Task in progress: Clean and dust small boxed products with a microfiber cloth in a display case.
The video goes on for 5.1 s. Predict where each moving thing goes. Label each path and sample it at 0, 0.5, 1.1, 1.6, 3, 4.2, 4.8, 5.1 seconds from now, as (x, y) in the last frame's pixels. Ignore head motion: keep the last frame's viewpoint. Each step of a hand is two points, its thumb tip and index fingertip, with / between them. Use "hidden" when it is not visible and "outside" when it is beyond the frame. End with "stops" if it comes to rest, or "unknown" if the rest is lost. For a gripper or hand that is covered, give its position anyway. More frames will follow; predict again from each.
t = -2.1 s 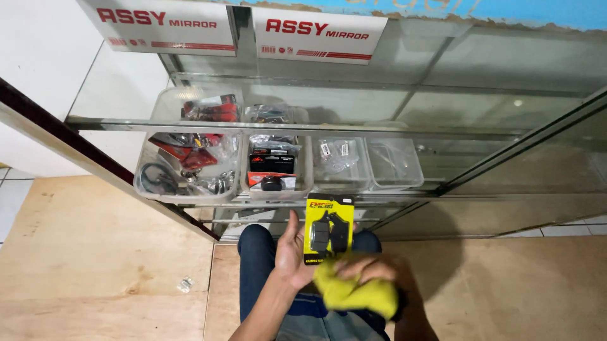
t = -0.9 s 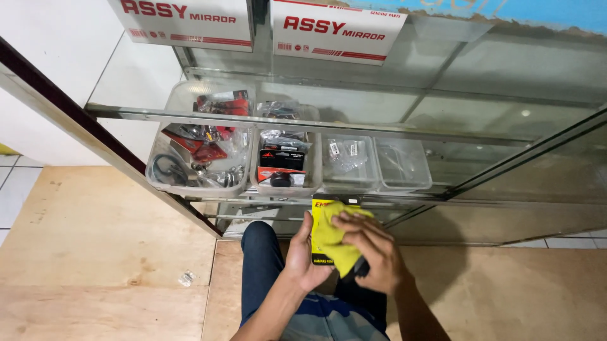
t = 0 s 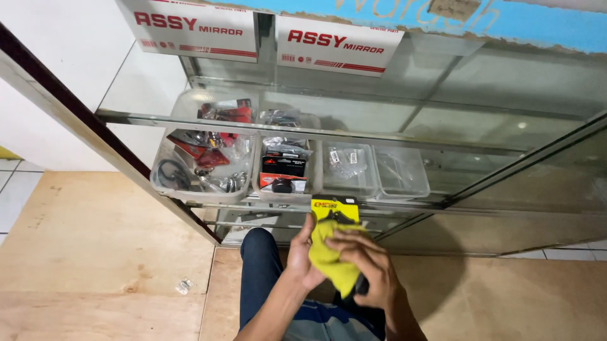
yellow and black brake pad package: (335, 227) (318, 229) (313, 231) (320, 243) (330, 249) (321, 238) (331, 259) (324, 241)
yellow microfiber cloth: (336, 256) (375, 239) (375, 266) (338, 248) (347, 222) (316, 275) (336, 248) (320, 304)
left hand: (306, 213)/(343, 215) (295, 224)/(314, 216) (291, 227)/(310, 218) (300, 233)/(322, 227) (300, 235)/(326, 229) (288, 228)/(318, 222) (295, 239)/(340, 234) (272, 225)/(332, 217)
right hand: (341, 283)/(342, 259) (372, 247)/(387, 231) (376, 292)/(362, 271) (342, 268)/(342, 249) (354, 235)/(355, 218) (319, 293)/(318, 263) (341, 274)/(332, 241) (327, 333)/(317, 311)

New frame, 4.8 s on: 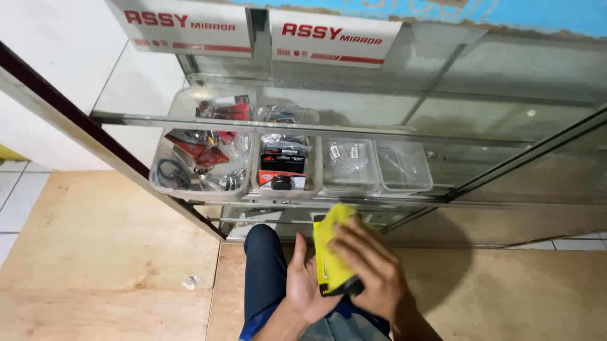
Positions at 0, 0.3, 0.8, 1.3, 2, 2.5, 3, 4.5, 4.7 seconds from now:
yellow and black brake pad package: (334, 257) (326, 238) (337, 253) (331, 243) (328, 242) (325, 241) (338, 250) (332, 242) (341, 256)
yellow microfiber cloth: (339, 246) (323, 303) (339, 254) (373, 314) (388, 308) (329, 276) (359, 228) (384, 292) (352, 238)
left hand: (297, 237)/(343, 232) (273, 223)/(334, 215) (304, 232)/(342, 230) (304, 228)/(339, 217) (308, 234)/(324, 225) (294, 227)/(326, 224) (301, 235)/(334, 227) (304, 231)/(331, 226) (319, 237)/(341, 230)
right hand: (344, 272)/(334, 239) (330, 332)/(319, 310) (339, 279)/(338, 255) (368, 326)/(367, 323) (431, 312)/(386, 308) (327, 293)/(330, 272) (367, 241)/(373, 220) (365, 280)/(376, 265) (358, 266)/(358, 235)

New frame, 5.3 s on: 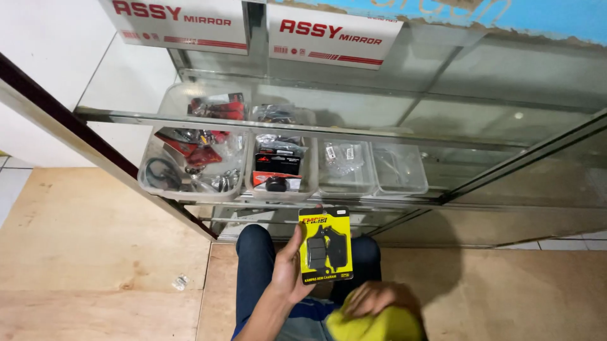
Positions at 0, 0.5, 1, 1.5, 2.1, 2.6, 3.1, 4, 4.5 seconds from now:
yellow and black brake pad package: (325, 244) (328, 255) (337, 254) (320, 247) (327, 255) (312, 243) (321, 245) (333, 243) (334, 253)
yellow microfiber cloth: (372, 322) (335, 266) (399, 264) (343, 314) (360, 256) (377, 288) (327, 285) (321, 272) (356, 231)
left hand: (297, 224)/(330, 214) (302, 235)/(334, 234) (307, 235)/(341, 233) (295, 234)/(324, 232) (308, 242)/(328, 236) (287, 234)/(308, 226) (289, 233)/(324, 231) (286, 228)/(324, 236) (294, 233)/(333, 225)
right hand: (404, 321)/(377, 314) (338, 289)/(345, 271) (374, 285)/(368, 259) (368, 333)/(347, 301) (366, 266)/(369, 246) (370, 304)/(364, 278) (325, 297)/(330, 281) (321, 293)/(319, 269) (361, 253)/(358, 222)

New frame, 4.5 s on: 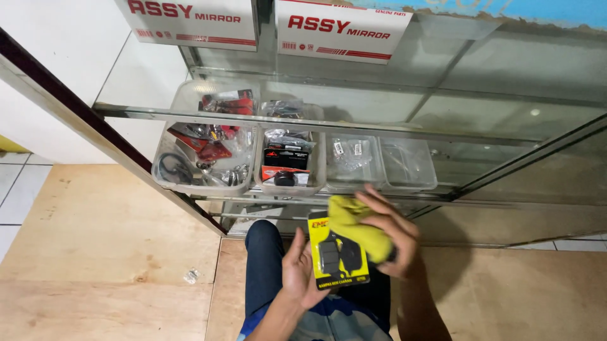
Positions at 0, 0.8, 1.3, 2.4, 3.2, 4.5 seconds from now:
yellow and black brake pad package: (338, 250) (334, 248) (316, 235) (316, 237) (308, 233) (292, 232)
yellow microfiber cloth: (360, 228) (365, 226) (332, 289) (387, 305) (356, 279) (323, 261)
left hand: (297, 230)/(337, 223) (296, 228)/(332, 221) (282, 218)/(316, 211) (277, 219)/(315, 213) (283, 223)/(304, 216) (246, 227)/(307, 199)
right hand: (365, 251)/(362, 219) (367, 241)/(369, 213) (343, 312)/(332, 289) (353, 264)/(352, 244) (369, 281)/(359, 267) (323, 273)/(314, 259)

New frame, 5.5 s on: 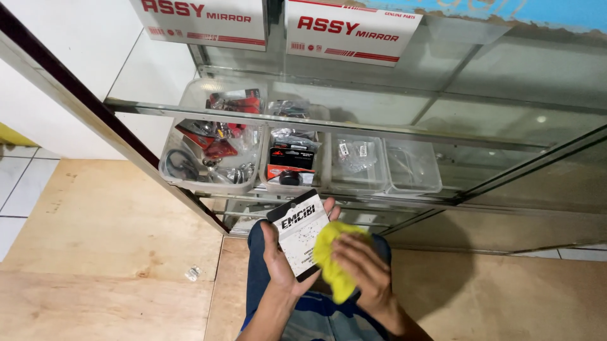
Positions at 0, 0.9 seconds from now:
yellow and black brake pad package: (304, 234) (319, 245)
yellow microfiber cloth: (339, 259) (359, 231)
left hand: (259, 224)/(316, 198) (279, 227)/(330, 218)
right hand: (331, 265)/(332, 251) (353, 245)/(357, 222)

